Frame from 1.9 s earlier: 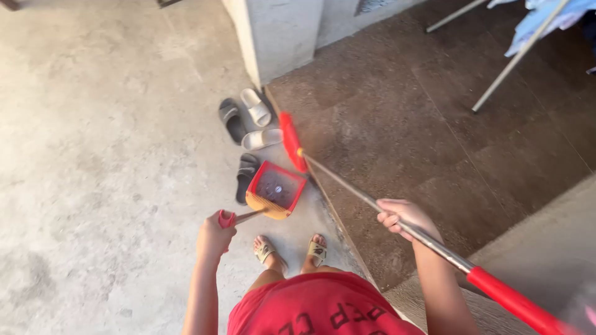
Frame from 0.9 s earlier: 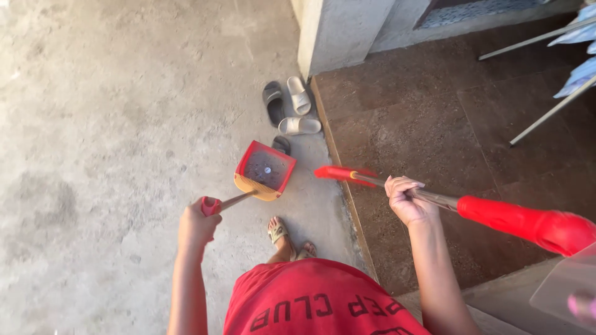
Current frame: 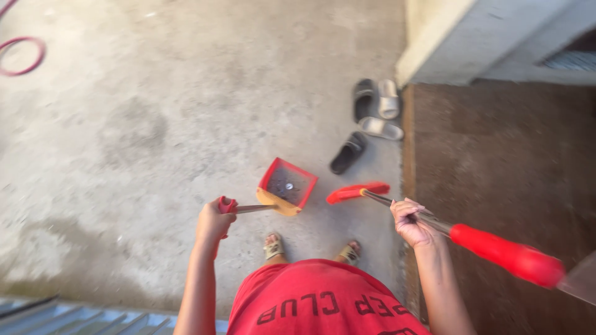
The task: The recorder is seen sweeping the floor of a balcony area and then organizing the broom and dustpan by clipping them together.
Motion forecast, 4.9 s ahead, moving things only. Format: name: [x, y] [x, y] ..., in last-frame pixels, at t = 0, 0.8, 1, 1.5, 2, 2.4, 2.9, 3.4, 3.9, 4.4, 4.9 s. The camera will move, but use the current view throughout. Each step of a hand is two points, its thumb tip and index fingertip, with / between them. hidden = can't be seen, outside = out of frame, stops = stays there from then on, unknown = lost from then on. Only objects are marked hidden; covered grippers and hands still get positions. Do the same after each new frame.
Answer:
red broom with metal handle: [400, 207] [325, 193] [371, 235] outside outside outside outside outside hidden hidden hidden
red long-handled dustpan: [286, 189] [252, 160] [286, 166] [374, 231] [409, 275] [417, 281] [396, 243] [293, 161] [144, 73] [57, 86] outside
left hand: [234, 217]/[234, 206] [205, 192]/[210, 181] [230, 188]/[235, 177] [321, 218]/[329, 210] [373, 257]/[378, 252] [380, 267]/[385, 262] [351, 237]/[354, 229] [261, 172]/[265, 171] [179, 118]/[184, 122] [140, 88]/[156, 92] [80, 52]/[86, 55]
right hand: [405, 196]/[396, 196] [365, 190]/[350, 188] [393, 234]/[368, 232] [423, 326]/[412, 323] outside outside [374, 258]/[368, 262] [280, 161]/[272, 161] [198, 116]/[203, 115] [142, 54]/[144, 53] [34, 9]/[53, 11]

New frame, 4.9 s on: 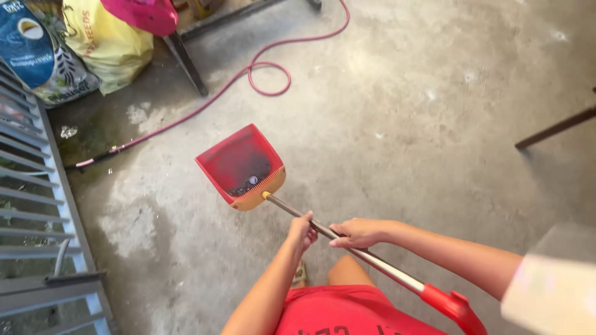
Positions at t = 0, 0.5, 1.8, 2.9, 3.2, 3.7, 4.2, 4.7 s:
red long-handled dustpan: [245, 170] [263, 71] outside outside outside outside outside outside
left hand: [311, 209]/[313, 220] [323, 111]/[325, 118] outside outside outside outside outside outside
right hand: [330, 243]/[339, 240] [321, 96]/[322, 109] outside outside outside outside outside outside

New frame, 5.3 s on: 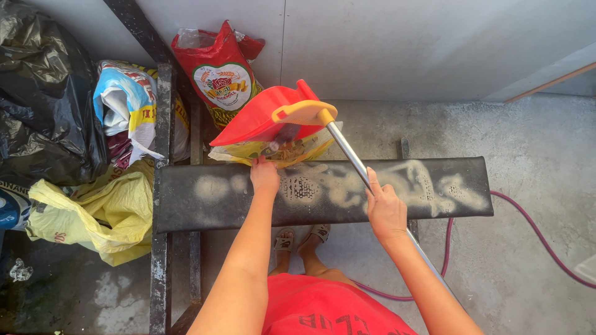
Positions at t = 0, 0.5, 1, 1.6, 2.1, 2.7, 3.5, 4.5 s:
red long-handled dustpan: [275, 116] [279, 117] [297, 120] [456, 153] outside outside outside outside
yellow striped sack: [275, 149] [274, 147] [274, 146] [284, 141] [284, 141] hidden hidden hidden
left hand: [273, 170]/[275, 168] [274, 171]/[276, 168] [281, 185]/[285, 167] [360, 207]/[366, 193] [538, 311]/[557, 305] outside outside outside
right hand: [367, 192]/[370, 167] [368, 196]/[373, 171] [381, 211]/[388, 186] [456, 279]/[478, 267] outside outside outside outside

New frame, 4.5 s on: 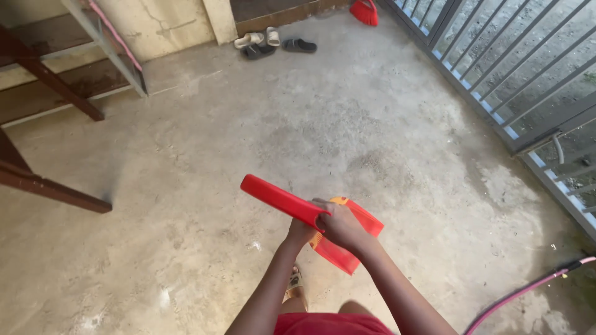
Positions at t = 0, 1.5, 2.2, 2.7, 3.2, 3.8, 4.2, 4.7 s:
red long-handled dustpan: [343, 234] outside outside outside outside outside outside outside
left hand: [328, 216]/[326, 209] outside outside outside outside outside outside outside
right hand: [325, 218]/[311, 208] outside outside outside outside outside outside outside

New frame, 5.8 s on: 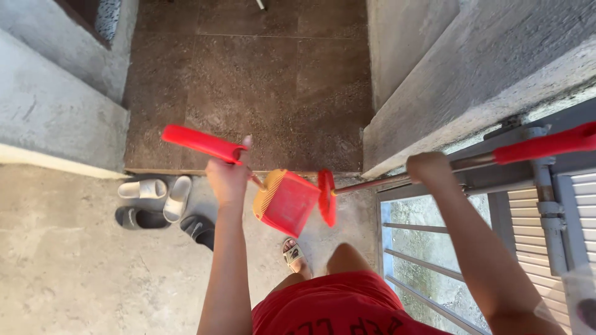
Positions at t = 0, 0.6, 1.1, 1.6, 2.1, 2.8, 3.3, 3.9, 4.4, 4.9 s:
red broom with metal handle: [400, 178] [399, 122] [386, 86] [355, 49] outside outside outside outside outside outside
red long-handled dustpan: [284, 201] [287, 108] [299, 22] outside outside outside outside outside outside outside
left hand: [248, 141]/[246, 159] [236, 54]/[241, 80] outside/[255, 13] outside outside outside outside outside outside outside
right hand: [419, 181]/[418, 175] [414, 116]/[414, 121] [396, 80]/[396, 82] [366, 60]/[364, 63] outside outside outside outside outside outside

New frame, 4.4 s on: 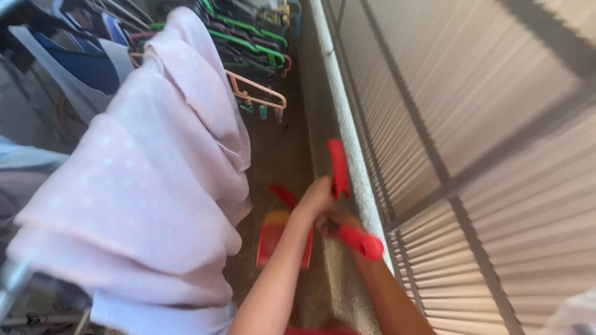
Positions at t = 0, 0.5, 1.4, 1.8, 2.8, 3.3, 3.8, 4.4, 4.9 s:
red broom with metal handle: [328, 223] [324, 129] [328, 14] [314, 1] outside outside outside outside outside
red long-handled dustpan: [282, 237] [289, 138] [296, 64] [287, 44] [296, 38] [288, 14] outside outside outside
left hand: [336, 192]/[339, 185] [332, 100]/[337, 93] [309, 6]/outside outside outside outside outside outside outside
right hand: [320, 210]/[320, 212] [323, 122]/[319, 125] [308, 18]/[307, 19] [303, 2]/[300, 4] outside outside outside outside outside

